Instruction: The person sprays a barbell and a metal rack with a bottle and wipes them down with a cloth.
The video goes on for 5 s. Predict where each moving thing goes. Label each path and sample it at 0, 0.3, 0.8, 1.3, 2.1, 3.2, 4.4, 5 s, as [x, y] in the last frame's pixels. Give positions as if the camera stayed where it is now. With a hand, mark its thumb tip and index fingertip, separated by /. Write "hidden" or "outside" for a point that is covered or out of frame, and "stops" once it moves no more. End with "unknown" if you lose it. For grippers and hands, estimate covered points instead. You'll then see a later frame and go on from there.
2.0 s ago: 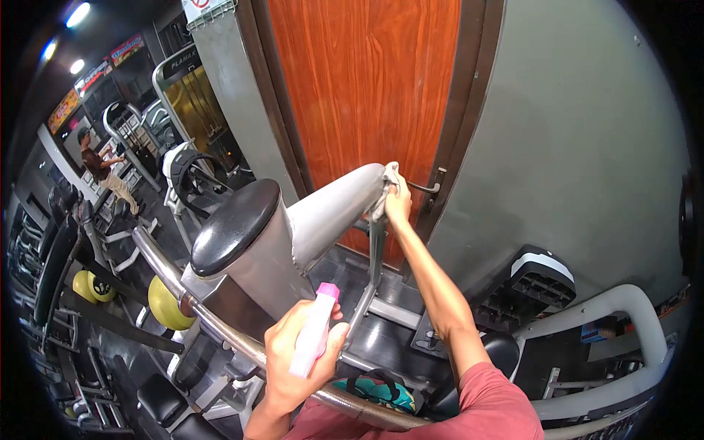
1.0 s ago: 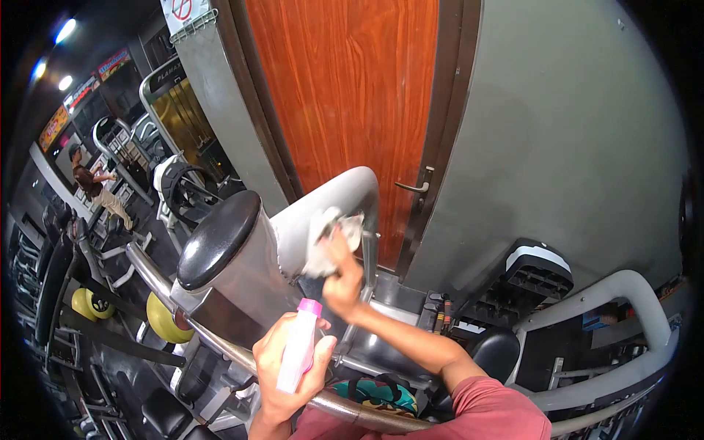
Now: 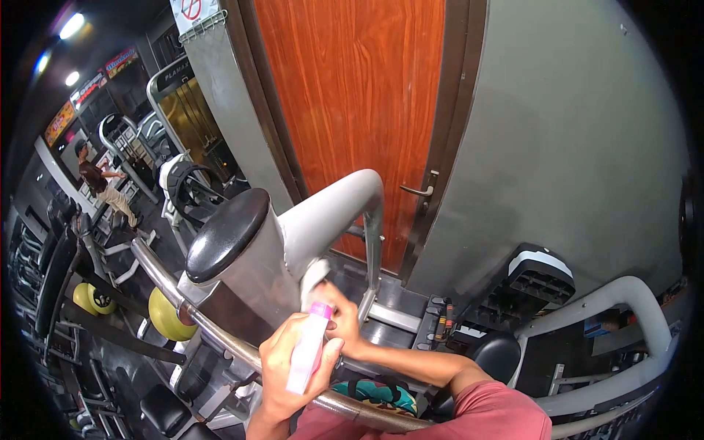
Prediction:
clear spray bottle with pink nozzle: [309, 349] [307, 355] [315, 356] [311, 353] [312, 353] [315, 357] [319, 358] [219, 431]
light grey cleaning cloth: [313, 279] [334, 266] [345, 186] [375, 193] [337, 177] [324, 229] [372, 167] [374, 258]
left hand: [339, 340]/[328, 321] [338, 345]/[321, 327] [347, 348]/[328, 326] [341, 342]/[325, 324] [343, 347]/[331, 329] [349, 353]/[337, 331] [340, 345]/[332, 330] [231, 438]/[223, 399]
right hand: [320, 306]/[317, 285] [333, 282]/[340, 258] [366, 195]/[347, 170] [382, 184]/[384, 166] [358, 187]/[340, 174] [331, 268]/[305, 258] [387, 146]/[380, 131] [399, 241]/[375, 195]

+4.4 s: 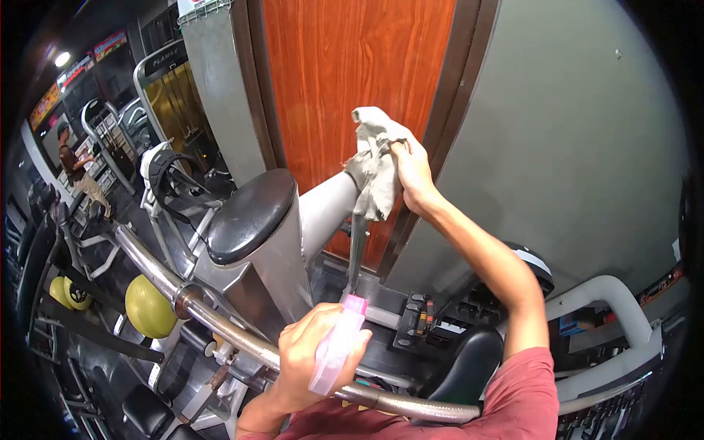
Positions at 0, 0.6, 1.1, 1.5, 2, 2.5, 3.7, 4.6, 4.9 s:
clear spray bottle with pink nozzle: [339, 346] [258, 437] [262, 439] [258, 432] [274, 435] [278, 419] [289, 418] [288, 423] [285, 427]
light grey cleaning cloth: [375, 162] [396, 244] [418, 418] [332, 421] [394, 257] [307, 302] [296, 283] [303, 300] [282, 264]
left hand: [358, 333]/[353, 317] outside/[261, 400] [289, 437]/[267, 417] [278, 428]/[273, 419] [298, 436]/[290, 424] [303, 418]/[294, 406] [313, 415]/[304, 404] [311, 420]/[304, 411] [308, 423]/[301, 413]
right hand: [391, 142]/[384, 128] [422, 228]/[402, 184] [456, 418]/[438, 380] [355, 409]/[339, 391] [389, 274]/[422, 249] [297, 325]/[297, 312] [298, 305]/[299, 289] [291, 323]/[304, 302] [294, 275]/[279, 261]

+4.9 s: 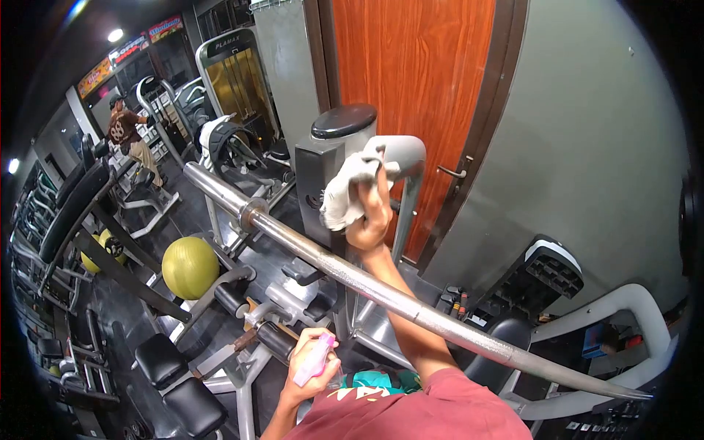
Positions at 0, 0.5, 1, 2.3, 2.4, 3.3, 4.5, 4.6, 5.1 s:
clear spray bottle with pink nozzle: [315, 360] [323, 360] [320, 360] [315, 361] [317, 360] [312, 362] [300, 362] [300, 366] [303, 395]
light grey cleaning cloth: [352, 185] [358, 222] [353, 254] [350, 295] [350, 296] [373, 228] [362, 301] [370, 286] [339, 334]
left hand: [338, 360]/[335, 345] [347, 362]/[343, 348] [341, 362]/[338, 347] [338, 364]/[335, 349] [339, 362]/[335, 348] [337, 362]/[333, 347] [322, 360]/[313, 345] [324, 368]/[315, 351] [315, 396]/[316, 387]
right hand: [358, 199]/[352, 177] [353, 245]/[360, 219] [339, 287]/[335, 279] [347, 311]/[348, 293] [348, 308]/[352, 288] [371, 224]/[367, 208] [370, 309]/[373, 293] [374, 295]/[378, 279] [346, 342]/[348, 328]

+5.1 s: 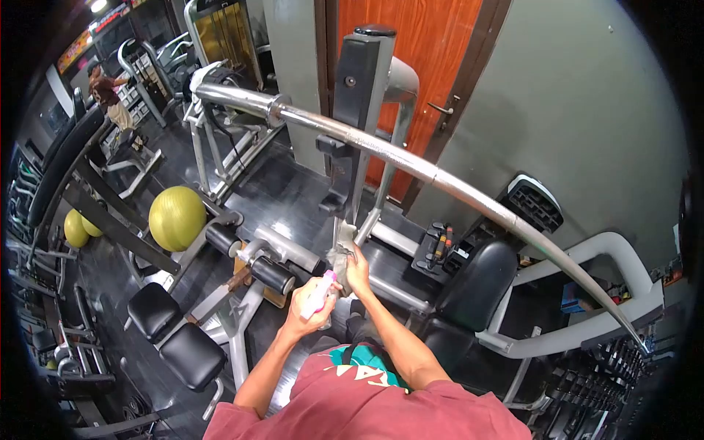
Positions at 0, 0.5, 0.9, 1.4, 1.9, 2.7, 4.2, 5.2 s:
clear spray bottle with pink nozzle: [319, 296] [331, 298] [345, 290] [342, 273] [350, 259] [343, 285] [326, 300] [317, 300]
light grey cleaning cloth: [342, 249] [412, 304] [426, 296] [432, 287] [409, 240] [351, 236] [345, 243] [381, 121]
left hand: [332, 296]/[333, 285] [350, 297]/[341, 288] [358, 285]/[351, 283] [350, 267]/[347, 266] [361, 256]/[359, 254] [355, 279]/[351, 277] [340, 291]/[337, 290] [332, 292]/[330, 290]
right hand: [349, 256]/[350, 242] [420, 302]/[425, 290] [434, 293]/[439, 281] [439, 287]/[444, 276] [417, 241]/[419, 229] [348, 243]/[349, 232] [357, 226]/[358, 216] [379, 120]/[369, 112]

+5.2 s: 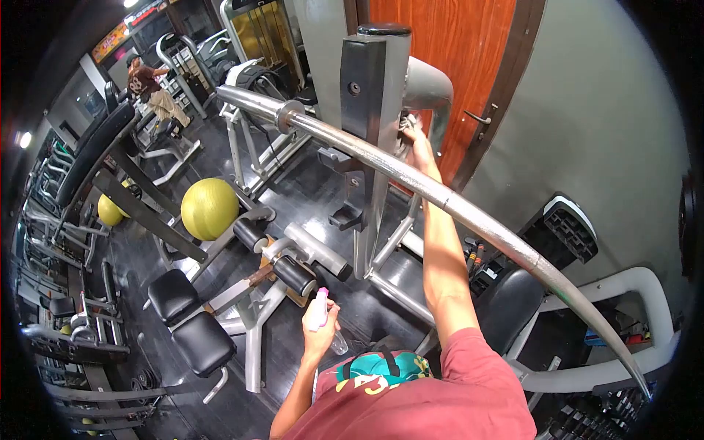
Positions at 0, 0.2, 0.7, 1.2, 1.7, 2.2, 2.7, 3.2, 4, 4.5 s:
clear spray bottle with pink nozzle: [320, 312] [318, 315] [321, 315] [297, 331] [283, 341] [298, 338] [311, 341] [309, 340] [296, 350] [283, 351]
light grey cleaning cloth: [406, 130] [394, 191] [374, 223] [350, 273] [350, 269] [383, 199] [379, 241] [400, 187] [361, 248] [359, 258]
left hand: [336, 307]/[334, 304] [333, 310]/[331, 306] [337, 310]/[335, 307] [311, 331]/[310, 326] [295, 340]/[294, 338] [313, 340]/[311, 335] [325, 343]/[324, 337] [322, 342]/[321, 337] [306, 353]/[308, 348] [294, 354]/[294, 348]
right hand: [404, 128]/[394, 119] [399, 180]/[391, 184] [366, 242]/[371, 228] [361, 272]/[364, 265] [354, 281]/[353, 265] [370, 215]/[379, 195] [377, 245]/[379, 236] [389, 198]/[392, 187] [345, 260]/[344, 246] [350, 270]/[355, 261]

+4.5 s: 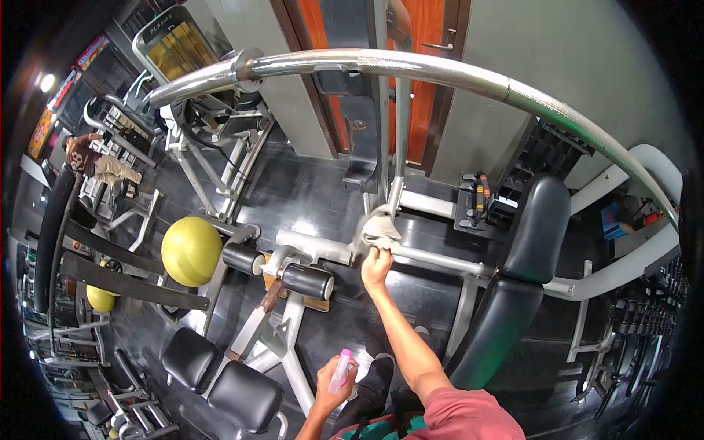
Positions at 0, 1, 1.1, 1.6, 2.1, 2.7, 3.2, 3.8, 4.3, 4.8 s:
clear spray bottle with pink nozzle: [341, 373] [326, 375] [325, 376] [328, 388] [399, 364] [456, 322] [480, 277] [464, 260] [451, 270] [455, 266]
light grey cleaning cloth: [377, 230] [357, 208] [367, 215] [421, 313] [589, 288] [591, 119] [588, 120] [578, 129] [598, 131] [644, 150]
left hand: [355, 369]/[351, 364] [343, 370]/[339, 365] [342, 373]/[339, 366] [350, 386]/[348, 380] [424, 365]/[424, 356] [480, 316]/[478, 308] [502, 270]/[499, 259] [486, 251]/[483, 244] [474, 263]/[472, 255] [478, 262]/[476, 255]
right hand: [373, 247]/[374, 236] [362, 229]/[359, 206] [373, 236]/[371, 216] [458, 309]/[443, 296] [599, 299]/[612, 265] [609, 164]/[608, 123] [602, 129]/[598, 105] [589, 114]/[590, 123] [610, 157]/[614, 126] [658, 149]/[666, 140]

